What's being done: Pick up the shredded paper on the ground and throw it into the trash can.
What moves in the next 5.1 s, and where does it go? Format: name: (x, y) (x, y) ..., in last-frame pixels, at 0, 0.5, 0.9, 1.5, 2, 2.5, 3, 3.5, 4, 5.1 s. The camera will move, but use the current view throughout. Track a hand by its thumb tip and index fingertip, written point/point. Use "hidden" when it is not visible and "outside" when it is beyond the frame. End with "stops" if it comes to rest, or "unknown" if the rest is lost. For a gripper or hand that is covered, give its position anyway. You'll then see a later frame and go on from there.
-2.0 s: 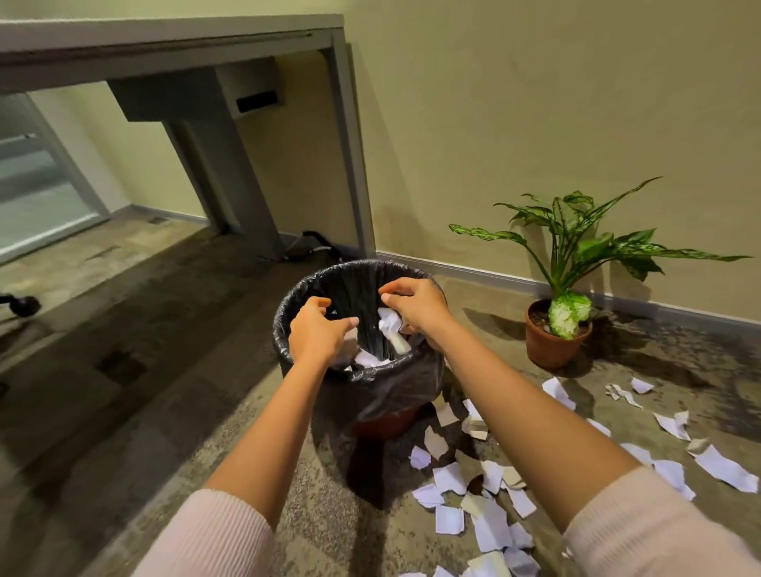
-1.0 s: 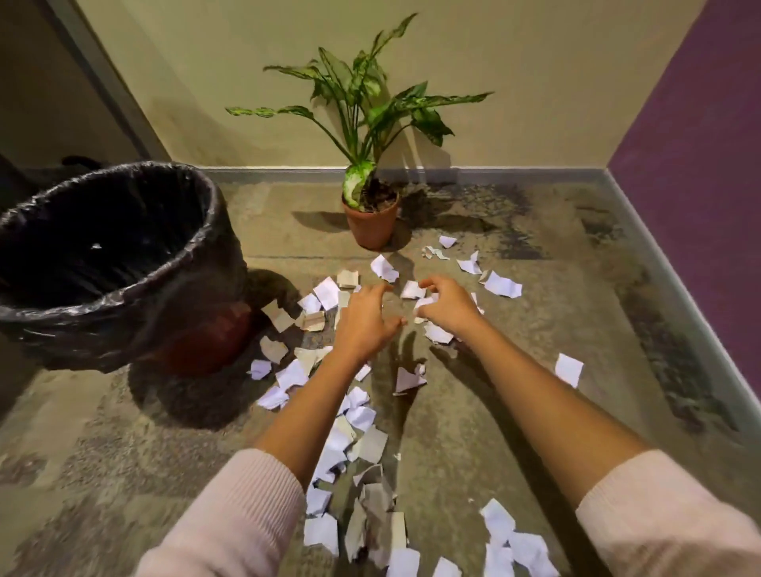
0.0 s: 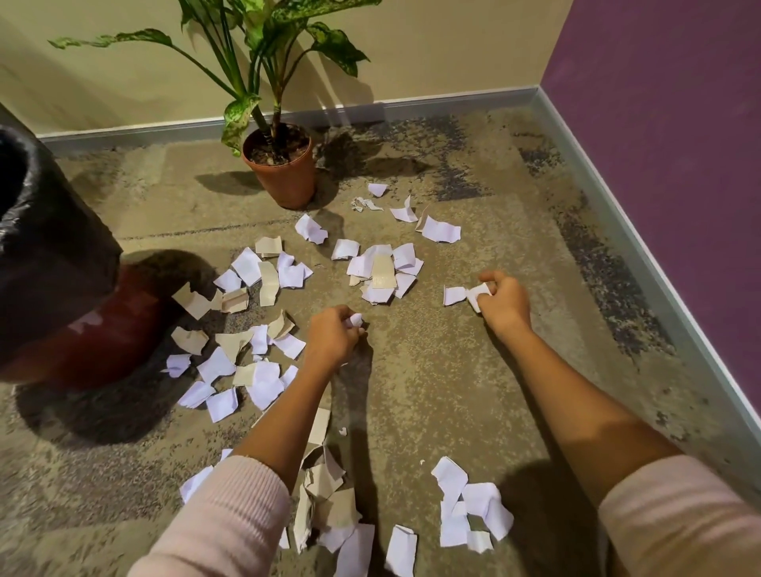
bunch of torn paper scraps: (384, 272) (384, 272) (388, 269) (379, 267) (379, 273) (377, 306) (372, 285) (75, 231) outside hidden
left hand: (360, 323)/(354, 322) (372, 305)/(359, 300) (381, 289)/(366, 283) (371, 299)/(358, 232) (375, 302)/(369, 268) (352, 304)/(355, 298) (304, 293)/(298, 287) (51, 217)/(21, 203) outside (274, 270)/(278, 262)
right hand: (483, 296)/(478, 277) (452, 299)/(445, 293) (429, 286)/(429, 264) (386, 296)/(393, 234) (384, 301)/(386, 265) (402, 308)/(391, 300) (365, 287)/(364, 276) (105, 229)/(115, 219) outside (277, 279)/(277, 272)

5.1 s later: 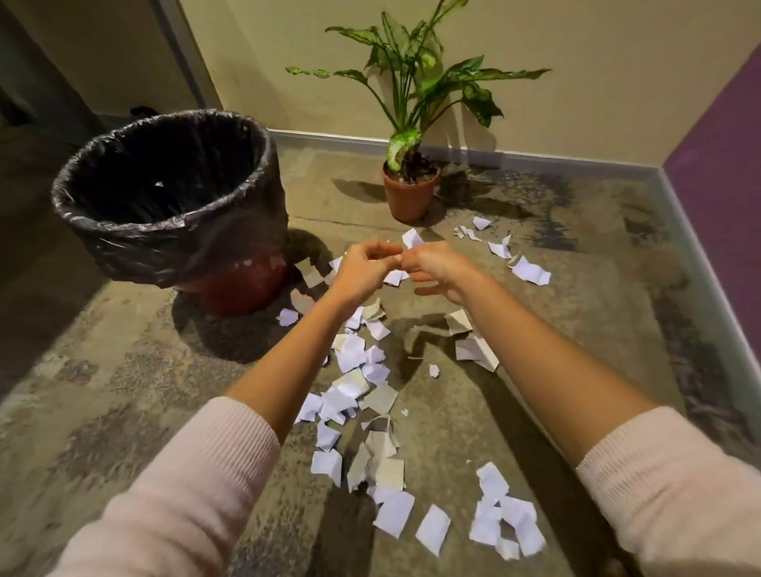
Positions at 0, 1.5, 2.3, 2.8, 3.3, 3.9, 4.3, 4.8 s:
pile of white and tan paper scraps: (360, 393) (360, 393) (360, 393) (384, 380) (384, 426) (387, 425) (383, 424) (380, 412)
left hand: (400, 259)/(402, 254) (494, 483)/(498, 481) (410, 388)/(409, 379) (404, 414)/(390, 352) (376, 486)/(394, 437) (393, 481)/(412, 431) (394, 527)/(429, 494) (413, 559)/(453, 545)
right hand: (398, 266)/(396, 262) (501, 367)/(510, 347) (456, 375)/(481, 333) (389, 398)/(396, 341) (431, 459)/(392, 397) (430, 447)/(406, 419) (445, 473)/(419, 454) (452, 431)/(428, 419)

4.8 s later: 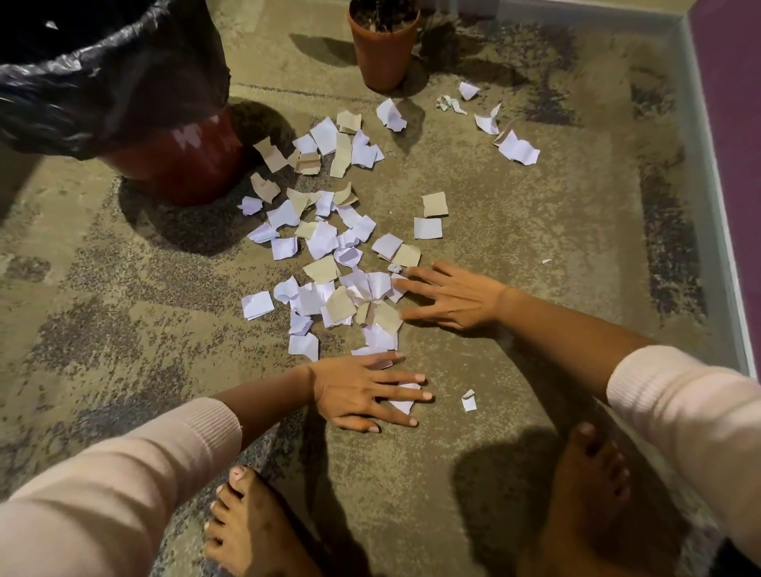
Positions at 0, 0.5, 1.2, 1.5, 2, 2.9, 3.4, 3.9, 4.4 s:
pile of white and tan paper scraps: (354, 297) (353, 291) (345, 275) (344, 262) (326, 263) (325, 256) (339, 251) (342, 247) (346, 242)
left hand: (386, 418)/(422, 405) (423, 399)/(455, 370) (396, 331)/(404, 290) (372, 290)/(372, 250) (330, 314)/(321, 246) (323, 312)/(295, 241) (323, 310)/(294, 246) (342, 290)/(285, 216) (361, 283)/(333, 221)
right hand: (426, 313)/(403, 303) (418, 271)/(400, 254) (416, 268)/(418, 230) (386, 265)/(384, 227) (357, 316)/(331, 302) (374, 279)/(355, 228) (403, 289)/(397, 211) (392, 247)/(408, 187) (356, 281)/(350, 209)

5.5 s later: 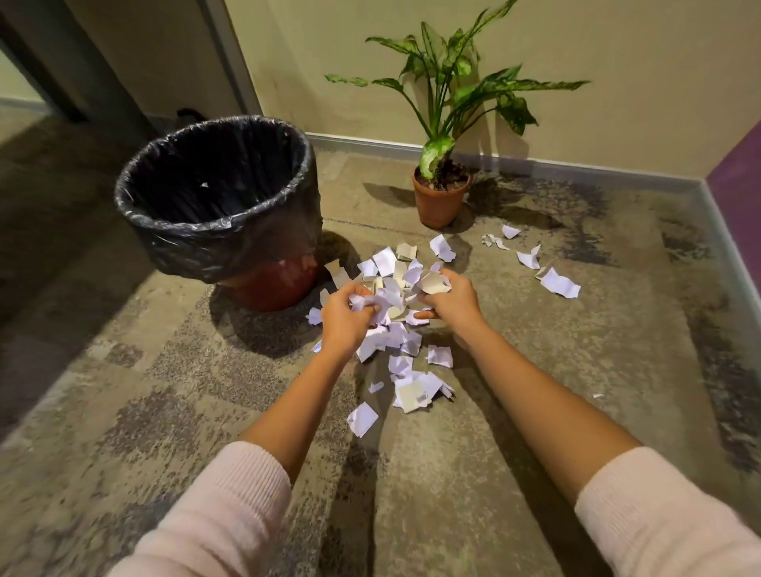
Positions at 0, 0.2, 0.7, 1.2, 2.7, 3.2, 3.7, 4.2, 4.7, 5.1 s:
pile of white and tan paper scraps: (396, 295) (380, 243) (257, 127) (238, 193) hidden hidden hidden hidden hidden hidden
bunch of white paper scraps: (398, 369) (398, 369) (398, 369) (398, 369) (398, 369) (398, 369) (382, 331) (372, 331) (378, 332) (382, 337)
left hand: (372, 303)/(369, 300) (353, 249)/(348, 250) (228, 134)/(222, 136) (227, 171)/(216, 136) (367, 416)/(366, 385) (364, 404)/(378, 397) (374, 396)/(386, 393) (366, 359)/(358, 331) (359, 356)/(372, 301) (363, 339)/(375, 331)
right hand: (418, 296)/(419, 280) (399, 248)/(400, 231) (277, 137)/(287, 109) (244, 151)/(269, 112) (401, 412)/(395, 371) (414, 371)/(407, 351) (400, 343)/(402, 307) (394, 350)/(390, 321) (397, 346)/(383, 315) (403, 346)/(389, 329)

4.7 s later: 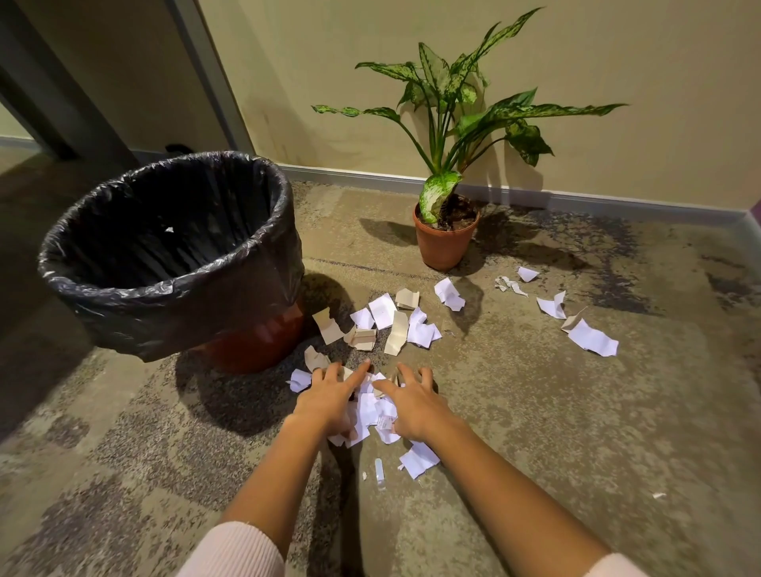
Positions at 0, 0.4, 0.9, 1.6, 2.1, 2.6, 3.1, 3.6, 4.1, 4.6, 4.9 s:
bunch of white paper scraps: (370, 410) (375, 417) (358, 384) (197, 225) hidden hidden hidden hidden hidden hidden hidden
small bunch of white paper scraps: hidden hidden (417, 411) (393, 353) (188, 185) hidden hidden hidden hidden hidden hidden
small bunch of white paper scraps: hidden hidden (413, 466) (413, 466) (413, 466) (413, 466) (413, 466) (406, 467) (406, 473) (421, 456) (422, 446)
left hand: (348, 432)/(365, 361) (352, 412)/(368, 398) (342, 385)/(350, 386) (180, 230)/(180, 211) (133, 243)/(129, 222) (161, 261)/(162, 240) (376, 410)/(378, 381) (394, 491)/(376, 451) (375, 484)/(381, 472) (353, 481)/(362, 481) (353, 476)/(355, 474)
right hand: (396, 419)/(378, 378) (402, 420)/(385, 398) (423, 415)/(410, 405) (398, 361)/(381, 354) (201, 202)/(179, 181) (223, 213)/(189, 184) (392, 392)/(385, 359) (422, 496)/(386, 427) (407, 472)/(398, 462) (424, 451)/(418, 440) (421, 451)/(413, 419)

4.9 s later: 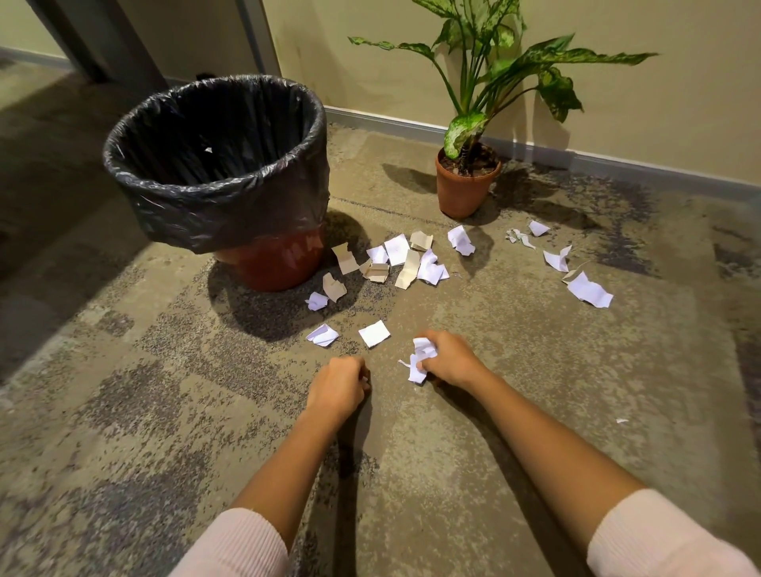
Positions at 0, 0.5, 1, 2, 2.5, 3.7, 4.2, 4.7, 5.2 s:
small bunch of white paper scraps: (421, 359) (405, 368) (426, 356) (413, 354) (402, 357) (261, 130) hidden hidden hidden
few white paper scraps: (322, 335) (322, 335) (327, 334) (375, 336) (378, 338) (234, 175) hidden hidden hidden
cluster of tan and white paper scraps: (391, 262) (391, 262) (391, 262) (391, 262) (391, 262) (391, 262) (391, 262) (391, 262) (373, 262)
left hand: (359, 380)/(360, 379) (358, 375)/(357, 377) (334, 350)/(324, 349) (365, 340)/(369, 317) (362, 344)/(368, 336) (224, 136)/(212, 135) (305, 159)/(308, 151) (354, 350)/(318, 297) (351, 311)/(335, 259)
right hand: (420, 365)/(415, 341) (407, 371)/(408, 366) (421, 368)/(423, 371) (411, 365)/(409, 359) (397, 371)/(404, 364) (228, 107)/(248, 107) (335, 126)/(319, 114) (385, 282)/(380, 268) (372, 287)/(356, 240)

